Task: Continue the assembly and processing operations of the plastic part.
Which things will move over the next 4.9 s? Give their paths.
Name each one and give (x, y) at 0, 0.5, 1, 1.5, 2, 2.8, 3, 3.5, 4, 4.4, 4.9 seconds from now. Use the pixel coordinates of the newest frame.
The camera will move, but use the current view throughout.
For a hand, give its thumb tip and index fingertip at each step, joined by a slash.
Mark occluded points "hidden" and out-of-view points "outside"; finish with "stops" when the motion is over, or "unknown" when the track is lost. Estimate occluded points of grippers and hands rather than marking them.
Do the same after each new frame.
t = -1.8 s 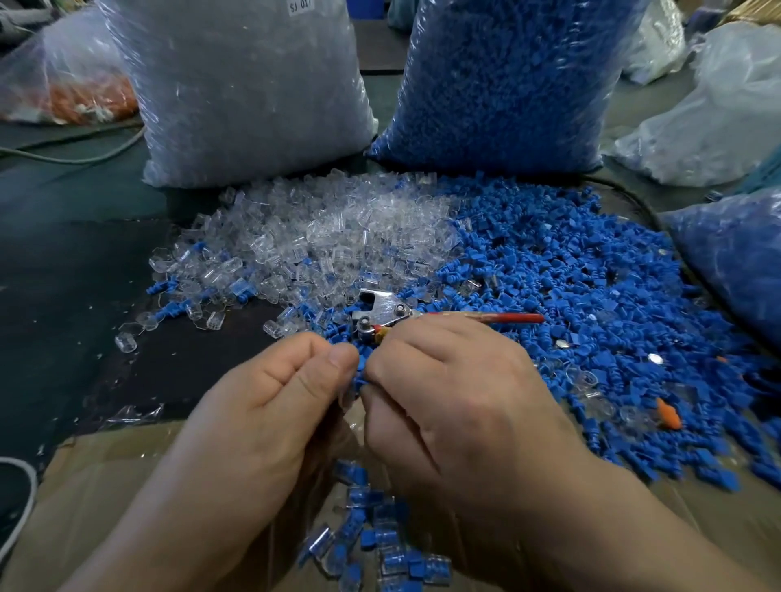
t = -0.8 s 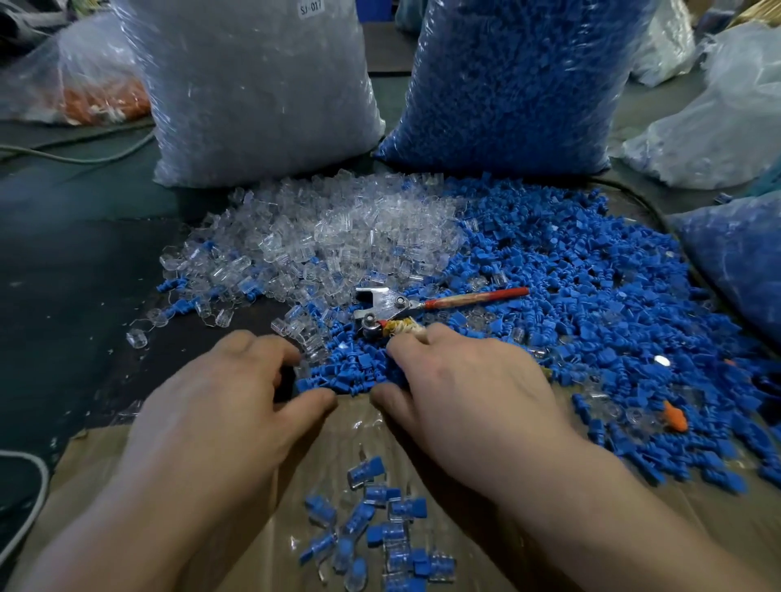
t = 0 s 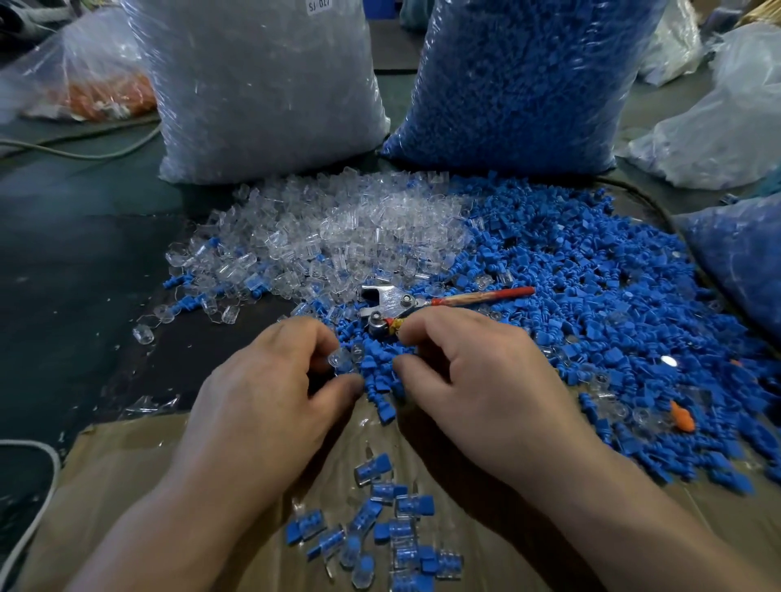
pliers with red and yellow handles: (415, 304) (415, 304) (415, 304) (415, 304) (415, 304) (414, 316) (417, 319) (402, 318) (403, 334) stops
clear plastic cap: (340, 360) (317, 327) (342, 331) (348, 331) (377, 357) (340, 354) (342, 353) (327, 330) (320, 324) (326, 330) (328, 334)
blue plastic plug: hidden (394, 337) (428, 310) (397, 329) (384, 350) (352, 356) (350, 354) (331, 333) (324, 319) (328, 327) (331, 326)
left hand: (367, 376)/(341, 356) (301, 331)/(319, 301) (328, 351)/(342, 329) (340, 339)/(345, 333) (380, 378)/(386, 349) (339, 368)/(350, 352) (340, 364)/(351, 347) (325, 341)/(333, 324) (313, 339)/(321, 323) (317, 345)/(323, 324) (326, 344)/(321, 327)
right hand: (391, 353)/(394, 345) (378, 348)/(383, 331) (430, 332)/(423, 307) (401, 341)/(393, 341) (390, 353)/(379, 354) (426, 352)/(434, 278) (425, 358)/(435, 297) (424, 360)/(421, 301) (431, 380)/(416, 312) (426, 389)/(409, 323) (418, 386)/(411, 339)

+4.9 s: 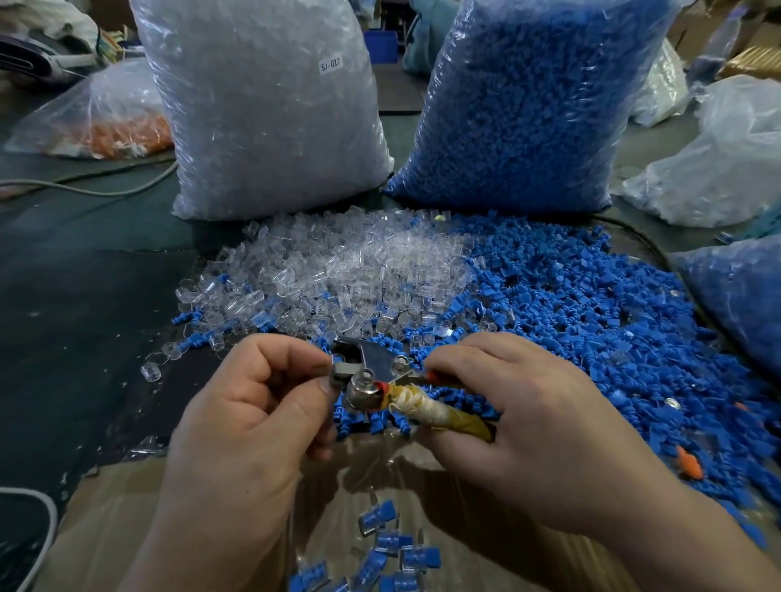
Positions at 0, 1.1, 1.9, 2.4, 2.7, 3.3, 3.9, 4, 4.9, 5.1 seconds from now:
pliers with red and yellow handles: (410, 386) (422, 367) stops
clear plastic cap: (334, 377) (375, 401) (359, 494) (372, 500) stops
blue plastic plug: (337, 369) (385, 404) (366, 496) stops
clear plastic cap: hidden hidden hidden hidden hidden (331, 379) (346, 369) (364, 378) (383, 405) (378, 405)
blue plastic plug: hidden hidden hidden hidden hidden (396, 385) (407, 377) (401, 380) (394, 405) (388, 404)
left hand: (332, 387)/(328, 372) (356, 396)/(376, 387) (372, 513)/(374, 475) (364, 422)/(342, 352) (359, 413)/(346, 385) (344, 389)/(338, 365) (335, 399)/(347, 360) (354, 412)/(366, 367) (392, 432)/(388, 397) (390, 421)/(387, 383)
right hand: (423, 434)/(416, 382) (397, 402)/(399, 406) (372, 484)/(374, 475) (357, 433)/(377, 378) (386, 404)/(405, 409) (385, 390)/(401, 402) (405, 383)/(394, 370) (406, 378)/(389, 370) (395, 408)/(387, 404) (393, 405)/(384, 397)

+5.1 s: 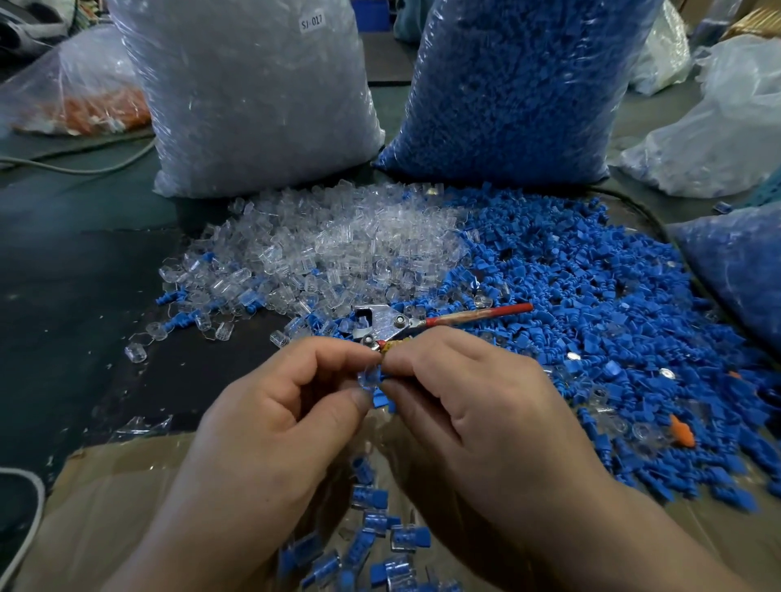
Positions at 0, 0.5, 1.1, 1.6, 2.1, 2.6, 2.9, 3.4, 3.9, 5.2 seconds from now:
pliers with red and yellow handles: (405, 326) (405, 326) (411, 334) (402, 321) (399, 358) (403, 358) (420, 337) (407, 329) stops
clear plastic cap: (367, 378) (349, 372) (329, 360) (317, 347) (319, 346) (322, 347) (323, 365) (368, 378) (359, 381) (344, 472)
blue plastic plug: (377, 377) (357, 373) (336, 358) (325, 345) (323, 348) (325, 346) (330, 365) (373, 379) (367, 378) (350, 486)
left hand: (379, 395)/(376, 356) (348, 389)/(354, 369) (340, 374)/(342, 353) (322, 359)/(328, 334) (318, 369)/(329, 337) (323, 372)/(330, 339) (322, 373)/(328, 351) (371, 389)/(371, 363) (367, 368)/(347, 425) (299, 366)/(282, 303)
right hand: (382, 378)/(373, 370) (418, 367)/(424, 274) (421, 364)/(431, 317) (429, 363)/(422, 295) (426, 406)/(412, 331) (421, 400)/(407, 356) (427, 377)/(438, 313) (373, 402)/(382, 389) (382, 368)/(385, 381) (375, 384)/(397, 387)

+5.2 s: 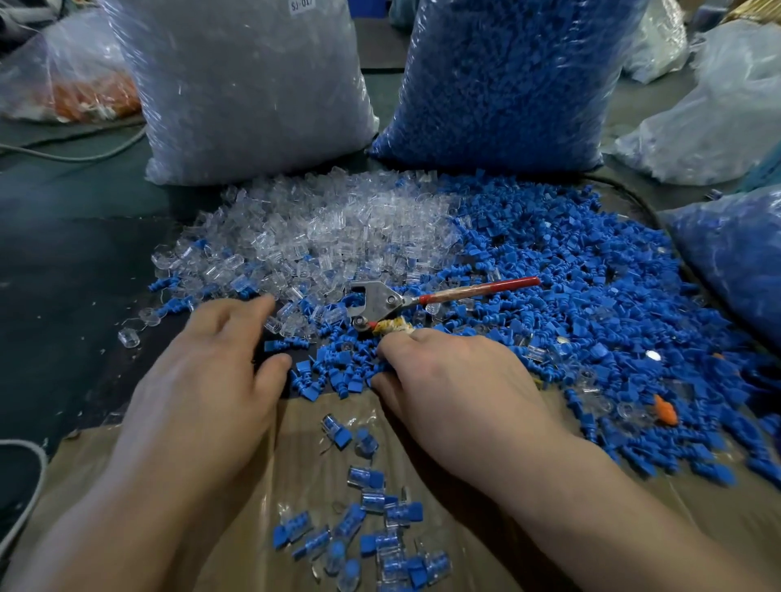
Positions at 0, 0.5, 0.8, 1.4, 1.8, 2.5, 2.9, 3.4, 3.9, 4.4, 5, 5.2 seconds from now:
pliers with red and yellow handles: (403, 311) (403, 311) (403, 311) (403, 311) (403, 311) (403, 311) (403, 311) (404, 312) (366, 355) (371, 352) (376, 328) (375, 338)
clear plastic cap: hidden hidden hidden (314, 344) (294, 314) (350, 352) (345, 355) (333, 352) (312, 336) (281, 321) (306, 329) (303, 328)
blue plastic plug: hidden hidden hidden hidden (391, 316) (356, 348) (352, 353) (342, 350) (318, 332) (287, 317) (310, 323) (307, 324)
left hand: (291, 349)/(274, 287) (290, 346)/(291, 313) (292, 340)/(291, 331) (304, 337)/(310, 321) (288, 328)/(288, 300) (354, 365)/(356, 340) (358, 372)/(351, 344) (342, 371)/(335, 346) (313, 343)/(316, 324) (283, 329)/(282, 316) (303, 342)/(305, 323) (306, 343)/(303, 320)
right hand: (366, 366)/(387, 369) (373, 361)/(408, 384) (380, 349)/(398, 370) (315, 406)/(330, 417) (392, 316)/(387, 352) (362, 349)/(355, 349) (380, 367)/(359, 315) (424, 347)/(434, 284) (377, 341)/(408, 298) (375, 396)/(391, 338) (409, 379)/(393, 316) (410, 393)/(380, 311)

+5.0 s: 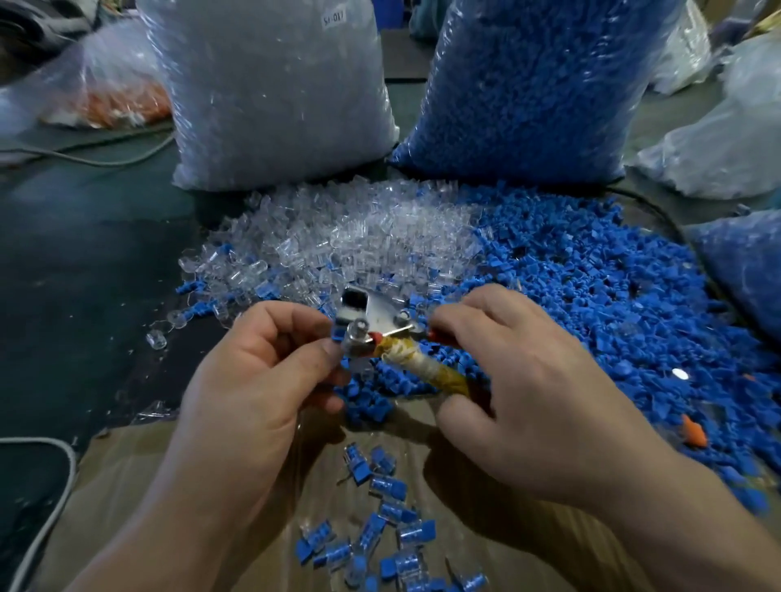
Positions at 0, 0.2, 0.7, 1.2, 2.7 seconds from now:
pliers with red and yellow handles: (405, 339) (404, 349) (417, 355) (433, 333) (434, 338)
clear plastic cap: (334, 338) (333, 337) (343, 339) (316, 326) (370, 393)
blue plastic plug: (338, 332) (336, 333) (347, 335) (322, 322) (375, 390)
left hand: (332, 351)/(333, 331) (337, 352)/(331, 329) (346, 358)/(340, 329) (322, 340)/(317, 323) (372, 393)/(368, 369)
right hand: (437, 392)/(419, 327) (439, 406)/(407, 321) (431, 407)/(412, 334) (450, 382)/(439, 321) (381, 400)/(403, 410)

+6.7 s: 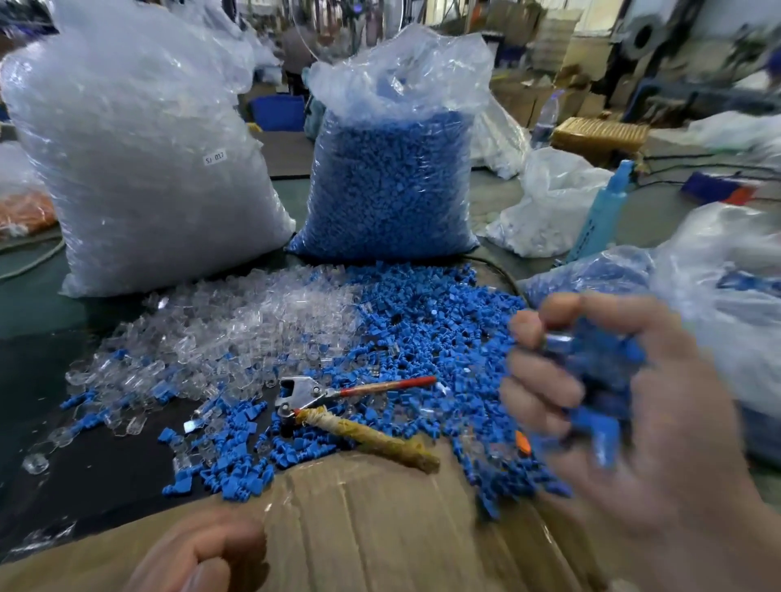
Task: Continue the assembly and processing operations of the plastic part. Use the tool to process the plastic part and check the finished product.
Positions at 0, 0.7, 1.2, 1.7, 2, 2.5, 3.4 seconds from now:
clear plastic cap: hidden hidden hidden hidden hidden (230, 418) (243, 428)
blue plastic plug: hidden hidden hidden hidden hidden (284, 404) (256, 427)

